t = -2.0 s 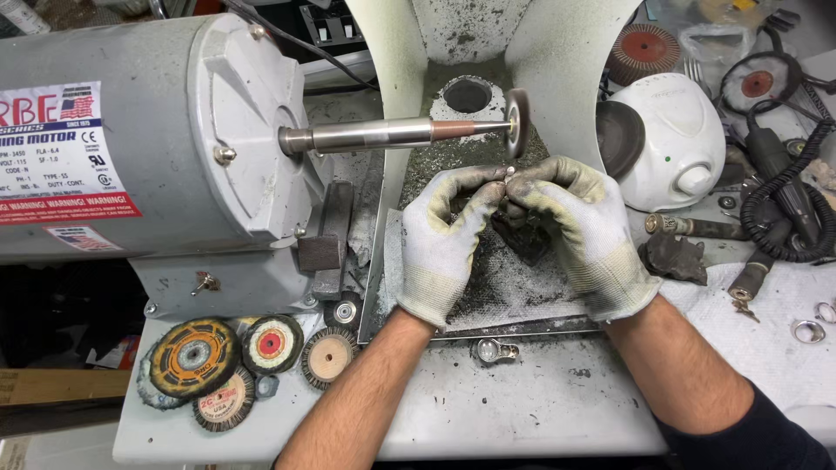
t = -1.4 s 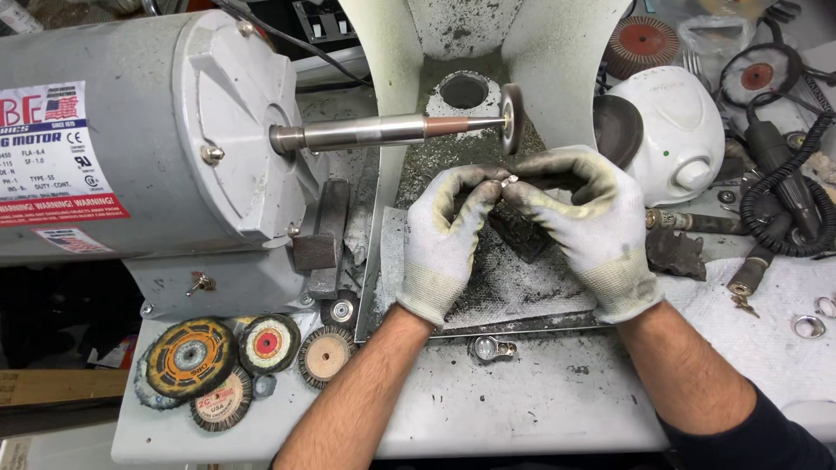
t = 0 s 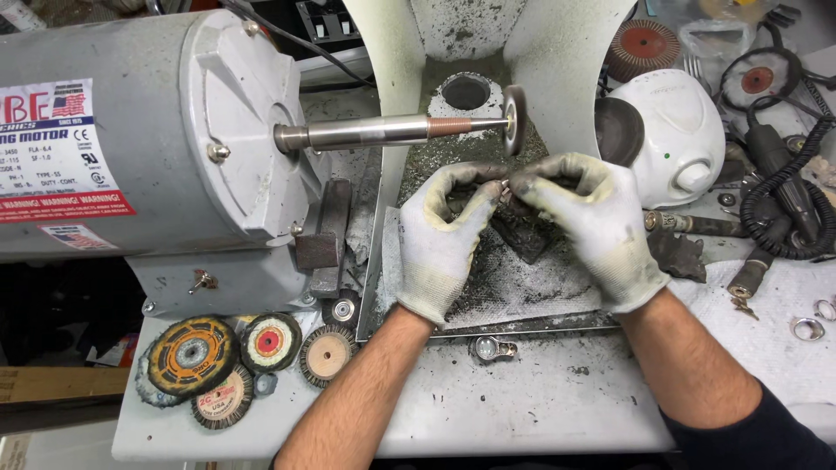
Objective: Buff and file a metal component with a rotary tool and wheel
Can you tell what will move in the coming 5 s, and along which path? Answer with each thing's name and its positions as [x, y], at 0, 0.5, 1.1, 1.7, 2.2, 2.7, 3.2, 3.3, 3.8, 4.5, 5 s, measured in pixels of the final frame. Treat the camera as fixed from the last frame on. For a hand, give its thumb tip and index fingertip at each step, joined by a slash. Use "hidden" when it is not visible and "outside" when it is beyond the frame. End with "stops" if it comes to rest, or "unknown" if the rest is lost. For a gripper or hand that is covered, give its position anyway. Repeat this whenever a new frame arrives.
small shiny metal component: [504, 187] [506, 180] [507, 177] [511, 172] [514, 170] [514, 170] [514, 162] [514, 161] [515, 156] stops
left hand: [497, 181]/[493, 169] [504, 182]/[499, 164] [499, 180]/[496, 170] [505, 182]/[499, 173] [507, 179]/[506, 176] [506, 179]/[505, 173] [507, 172]/[505, 166] [505, 168]/[502, 163] [505, 159]/[503, 153] [501, 159]/[500, 154] [499, 157]/[496, 149]
right hand: [521, 184]/[520, 175] [525, 182]/[525, 179] [509, 184]/[520, 163] [516, 180]/[529, 169] [522, 186]/[530, 163] [526, 173]/[545, 158] [527, 165]/[547, 151] [524, 159]/[542, 148] [526, 147]/[536, 135] [524, 150]/[529, 133] [522, 156]/[527, 136]

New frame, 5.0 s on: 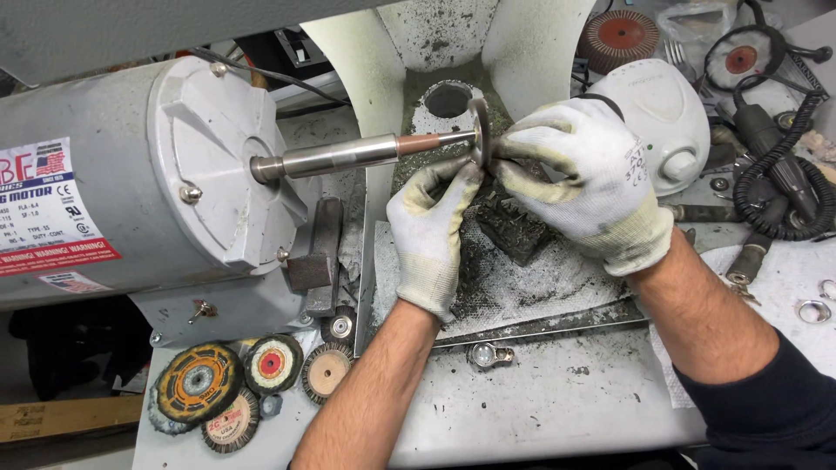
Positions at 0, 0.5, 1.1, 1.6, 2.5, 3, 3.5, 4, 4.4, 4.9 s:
small shiny metal component: [487, 163] [487, 164] [489, 163] [489, 166] [490, 167] [493, 165] [492, 168] [504, 191] [496, 193] [487, 198]
left hand: [475, 168]/[473, 160] [476, 170]/[472, 162] [479, 170]/[475, 164] [479, 173]/[474, 165] [481, 170]/[478, 167] [488, 174]/[483, 172] [485, 175]/[481, 171] [502, 200]/[496, 189] [492, 197]/[491, 190] [478, 202]/[477, 190]
right hand: [495, 167]/[497, 147] [498, 168]/[498, 145] [499, 164]/[504, 148] [497, 166]/[503, 148] [502, 161]/[502, 145] [506, 159]/[509, 144] [506, 165]/[508, 147] [522, 193]/[524, 175] [513, 193]/[516, 175] [500, 204]/[500, 198]

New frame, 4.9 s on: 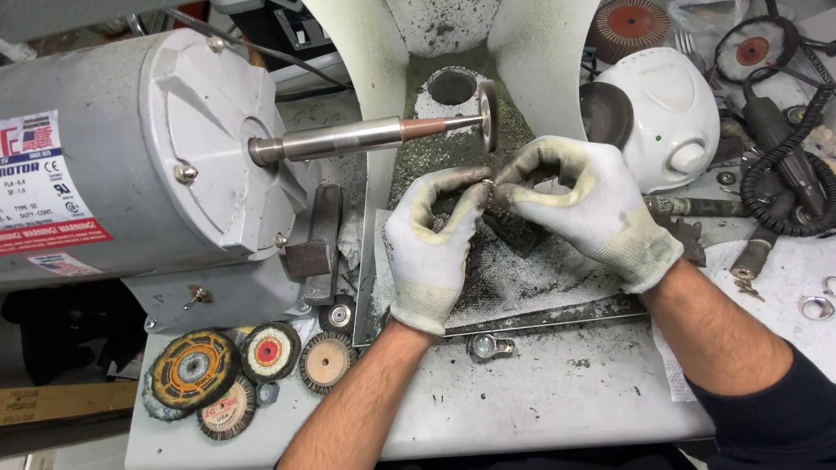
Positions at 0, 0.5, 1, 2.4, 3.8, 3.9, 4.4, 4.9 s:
small shiny metal component: [490, 184] [480, 171] [478, 173] [485, 169] [483, 155] stops
left hand: [481, 188]/[480, 176] [472, 173]/[472, 163] [474, 173]/[470, 164] [476, 175]/[486, 165] [470, 160]/[482, 147] [471, 163]/[483, 151] [475, 164]/[493, 151] [474, 162]/[489, 142]
right hand: [503, 191]/[502, 185] [489, 182]/[490, 177] [482, 186]/[494, 172] [486, 176]/[514, 162] [480, 165]/[494, 141] stops

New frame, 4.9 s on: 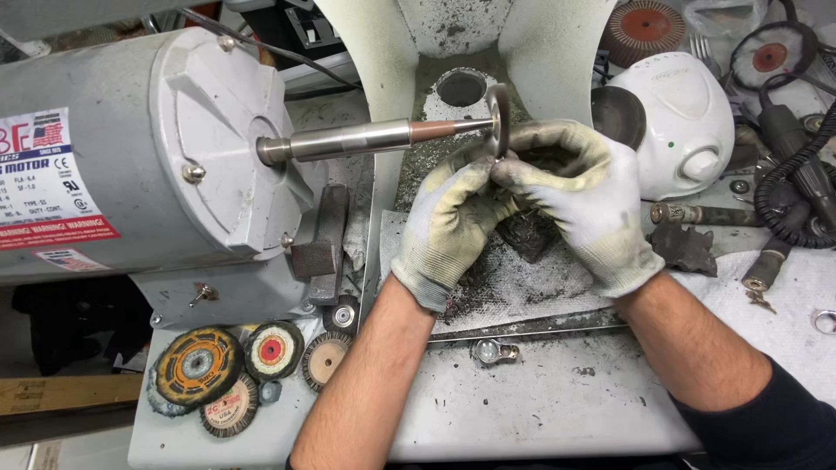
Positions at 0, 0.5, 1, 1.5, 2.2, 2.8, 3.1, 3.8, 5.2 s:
small shiny metal component: [499, 159] [495, 159] [502, 160] [497, 159] [497, 157] [509, 178] stops
left hand: [487, 165]/[503, 145] [483, 167]/[496, 151] [491, 167]/[501, 149] [485, 166]/[493, 144] [484, 168]/[489, 147] [503, 186]/[507, 181] [499, 184]/[501, 176] [498, 175]/[500, 171] [494, 177]/[492, 170]
right hand: [497, 170]/[512, 141] [497, 171]/[518, 148] [503, 169]/[523, 144] [497, 169]/[516, 144] [497, 171]/[516, 144] [514, 190]/[525, 163] [519, 180]/[523, 162] [517, 179]/[522, 159] [520, 178]/[512, 174]

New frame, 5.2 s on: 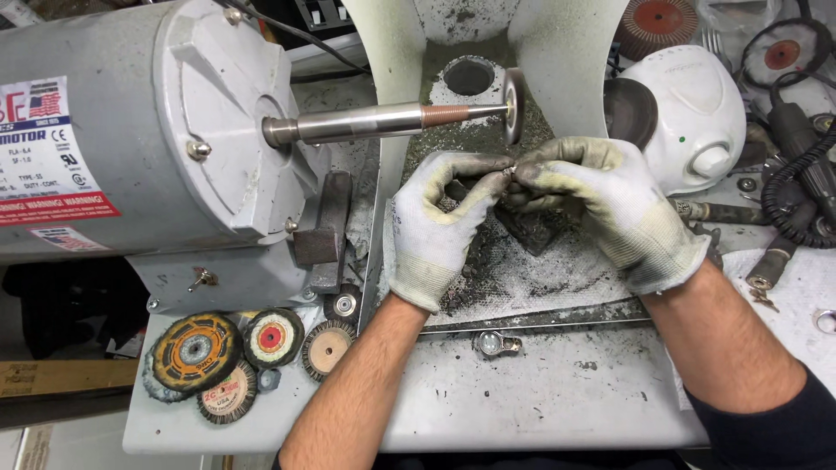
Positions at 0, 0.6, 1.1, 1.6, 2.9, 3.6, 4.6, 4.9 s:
small shiny metal component: [509, 171] [504, 154] [503, 149] [501, 149] [505, 176] [501, 166] [498, 170] [494, 168]
left hand: [500, 173]/[498, 165] [490, 159]/[487, 152] [488, 152]/[486, 139] [487, 148]/[487, 138] [487, 179]/[494, 169] [483, 170]/[490, 160] [492, 174]/[493, 162] [488, 173]/[486, 163]
right hand: [526, 174]/[518, 169] [522, 160]/[523, 147] [524, 152]/[512, 142] [514, 150]/[508, 144] [522, 177]/[504, 188] [514, 176]/[505, 169] [500, 180]/[507, 165] [495, 181]/[496, 168]

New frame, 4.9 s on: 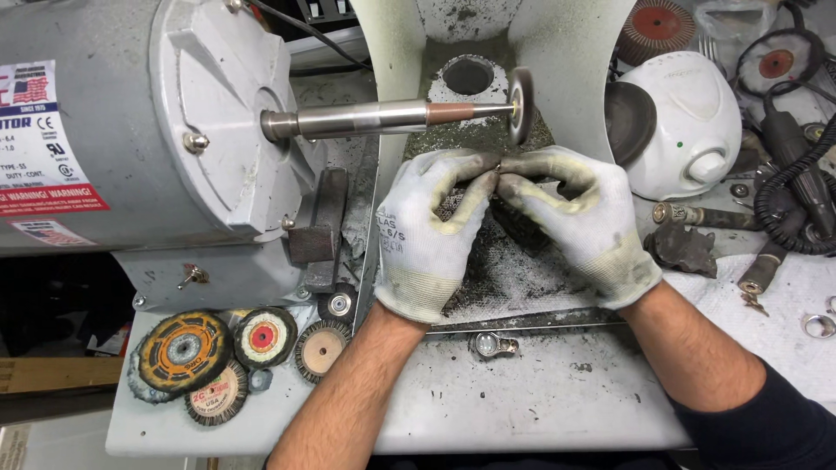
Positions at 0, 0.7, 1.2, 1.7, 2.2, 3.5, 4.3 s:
small shiny metal component: [498, 168] [506, 161] [505, 155] [510, 151] [508, 146] [504, 152] [513, 164]
left hand: [492, 173]/[491, 163] [497, 168]/[493, 143] [496, 159]/[489, 147] [498, 156]/[493, 144] [499, 149]/[495, 148] [489, 154]/[483, 145] [500, 167]/[496, 163]
right hand: [498, 181]/[498, 169] [504, 168]/[513, 152] [505, 160]/[516, 150] [508, 159]/[521, 147] [512, 149]/[522, 139] [502, 162]/[517, 148] [513, 164]/[529, 148]

